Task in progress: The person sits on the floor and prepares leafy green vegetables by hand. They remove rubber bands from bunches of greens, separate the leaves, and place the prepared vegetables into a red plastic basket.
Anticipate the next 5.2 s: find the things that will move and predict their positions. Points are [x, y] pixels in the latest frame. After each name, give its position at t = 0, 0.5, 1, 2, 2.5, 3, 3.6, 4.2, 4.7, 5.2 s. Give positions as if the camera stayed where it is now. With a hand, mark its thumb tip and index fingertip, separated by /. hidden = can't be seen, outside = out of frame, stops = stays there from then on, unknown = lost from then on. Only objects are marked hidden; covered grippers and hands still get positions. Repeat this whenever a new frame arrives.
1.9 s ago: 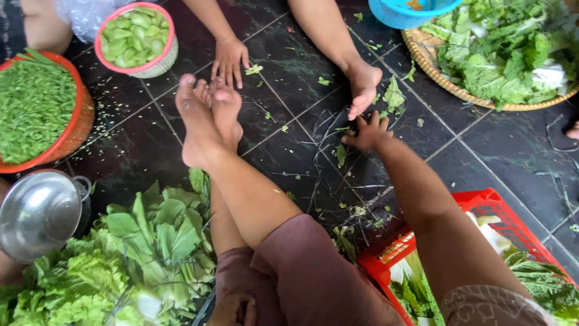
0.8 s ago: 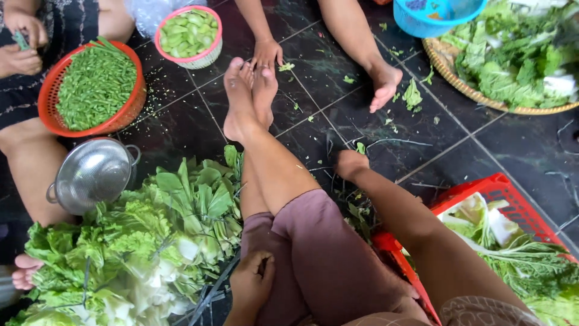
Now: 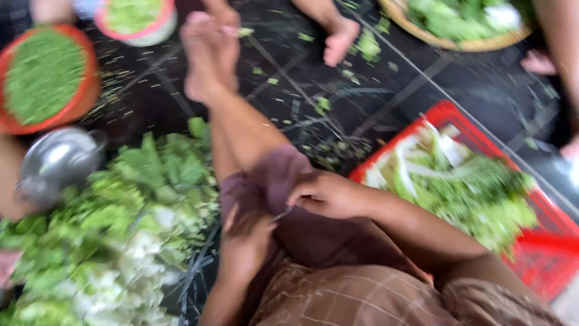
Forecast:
bunch of broad crinkled greens with white stems: hidden hidden [476, 184] [459, 191] [483, 199] [468, 201] [453, 200] [446, 169] [251, 201] [248, 214]
thin grey tie strip: [282, 215] [325, 202] [325, 202] [325, 202] [325, 202] [325, 202] [325, 202] [279, 226] [247, 255] [244, 251]
left hand: [271, 228]/[272, 222] [261, 253]/[252, 231] [282, 260]/[276, 241] [282, 258]/[277, 240] [283, 257]/[277, 240] [283, 258]/[277, 241] [284, 258]/[278, 242] [272, 260]/[266, 240] [233, 258]/[229, 255] [235, 256]/[221, 254]
right hand: [296, 202]/[290, 205] [388, 165]/[379, 163] [427, 177]/[427, 172] [438, 177]/[459, 165] [492, 164]/[499, 166] [447, 184]/[478, 170] [420, 197]/[415, 189] [449, 176]/[439, 146] [271, 245]/[261, 251] [281, 241]/[259, 245]

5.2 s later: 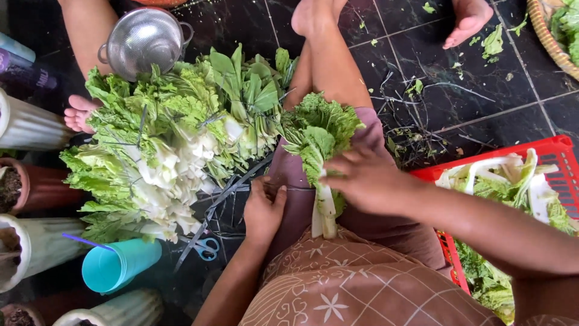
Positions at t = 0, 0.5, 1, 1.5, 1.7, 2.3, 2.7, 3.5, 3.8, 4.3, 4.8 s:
thin grey tie strip: [297, 188] [287, 185] [330, 165] [308, 163] [307, 162] [312, 183] [320, 186] [341, 180] [332, 187] [329, 178] [317, 178]
left hand: [284, 190]/[270, 183] [287, 190]/[251, 167] [335, 183]/[320, 168] [325, 173]/[324, 177] [322, 171]/[321, 175] [324, 181]/[325, 180] [323, 183]/[326, 184] [328, 185]/[323, 176] [333, 184]/[329, 183] [325, 182]/[326, 187] [324, 183]/[320, 190]
right hand: [345, 193]/[323, 186] [351, 188]/[348, 189] [341, 178]/[338, 177] [335, 178]/[336, 174] [328, 195]/[329, 189] [331, 183]/[330, 179] [336, 181]/[336, 179] [357, 176]/[356, 167] [334, 182]/[330, 175] [333, 185]/[334, 179] [333, 192]/[326, 179]

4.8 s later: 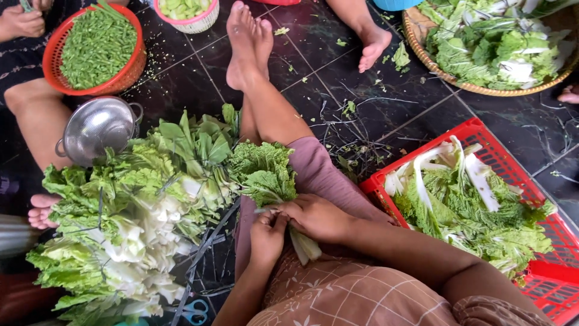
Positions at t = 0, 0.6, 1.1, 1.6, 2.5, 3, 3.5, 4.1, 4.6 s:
bunch of broad crinkled greens with white stems: [273, 192] [275, 193] [276, 191] [274, 194] [46, 253] [96, 225] stops
thin grey tie strip: [270, 210] [284, 215] [285, 208] hidden hidden hidden [109, 231] stops
left hand: [285, 212]/[283, 220] [282, 215]/[285, 208] [282, 215]/[281, 211] [299, 215]/[270, 199] [93, 261]/[72, 263] [61, 258]/[44, 263] [290, 199]/[286, 185] [298, 193]/[296, 179] [311, 197]/[309, 197]
right hand: [289, 219]/[280, 209] [292, 213]/[276, 205] [294, 216]/[292, 217] [310, 203]/[296, 196] [313, 194]/[306, 187] [369, 138]/[365, 135] [364, 134]/[366, 131] [356, 115]/[351, 118] [331, 183]/[318, 174]

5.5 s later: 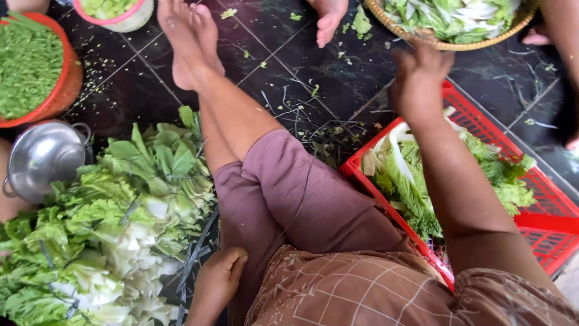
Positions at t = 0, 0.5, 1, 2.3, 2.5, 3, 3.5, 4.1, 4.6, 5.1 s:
small bunch of napa cabbage leaves: hidden hidden [428, 182] [438, 193] [440, 170] [354, 181] [295, 198] [267, 149] [273, 173] [253, 189]
thin grey tie strip: [305, 186] [305, 186] [305, 186] [305, 186] [305, 186] hidden hidden hidden [248, 186] [238, 194]
left hand: [244, 259]/[245, 259] [242, 263]/[234, 243] [245, 251]/[240, 244] [246, 248]/[237, 231] [247, 248]/[237, 230] [308, 218]/[294, 188] [283, 207]/[260, 186] [235, 248]/[232, 237] [238, 186]/[230, 187] [233, 191]/[233, 184]
right hand: [404, 75]/[391, 58] [397, 100]/[400, 96] [397, 149]/[400, 159] [408, 162]/[403, 161] [431, 153]/[432, 157] [344, 181]/[335, 165] [276, 212]/[266, 176] [251, 158]/[239, 157] [239, 172]/[243, 153] [235, 205]/[239, 170]

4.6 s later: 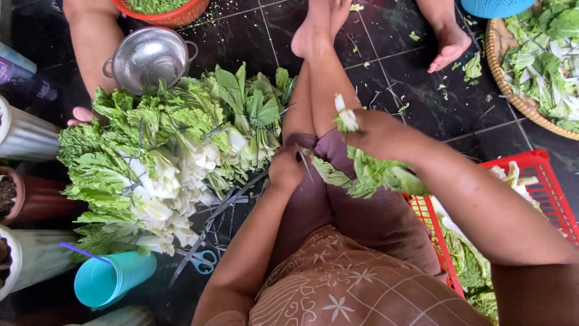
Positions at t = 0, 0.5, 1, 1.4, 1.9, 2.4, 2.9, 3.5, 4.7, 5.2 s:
small bunch of napa cabbage leaves: [366, 154] [334, 161] [338, 159] [335, 163] [425, 94] [312, 146] [321, 160] stops
thin grey tie strip: [305, 163] [304, 163] [291, 170] [293, 156] [285, 174] [277, 180] [294, 186] [291, 181] [311, 159] [314, 171]
left hand: [309, 155]/[299, 154] [321, 154]/[320, 148] [309, 187]/[301, 159] [312, 158]/[311, 150] [301, 177]/[311, 181] [291, 185]/[300, 190] [300, 187]/[306, 182] [295, 178]/[300, 175] [327, 162]/[323, 162] [316, 160]/[317, 161]
right hand: [344, 137]/[348, 125] [319, 166]/[331, 139] [327, 152]/[333, 136] [324, 158]/[333, 141] [410, 87]/[417, 64] [325, 186]/[318, 183] [341, 190]/[319, 184] [356, 146]/[358, 145] [317, 154]/[317, 145] [323, 173]/[330, 174]

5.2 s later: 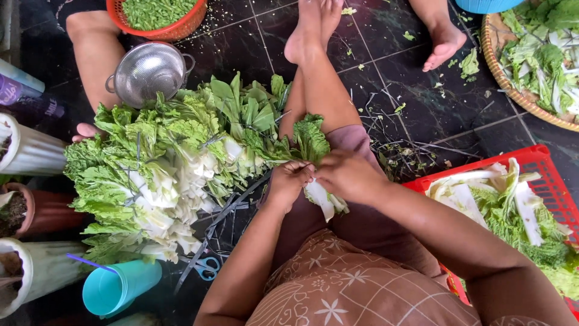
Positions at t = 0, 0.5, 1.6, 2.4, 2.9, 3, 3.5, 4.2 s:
thin grey tie strip: [312, 176] [316, 179] [312, 176] [325, 180] [313, 180] [310, 180] stops
left hand: [312, 165]/[313, 166] [315, 172]/[313, 170] [300, 174]/[300, 174] [325, 178]/[317, 174] [316, 181]/[314, 186] [314, 179]/[314, 185] [314, 179]/[313, 184] [312, 189]/[294, 174]
right hand: [317, 178]/[324, 179] [318, 176]/[321, 168] [333, 166]/[337, 167] [343, 175]/[347, 173] [308, 163]/[302, 159] [313, 173]/[309, 168] [314, 183]/[313, 173] [311, 181]/[315, 181]

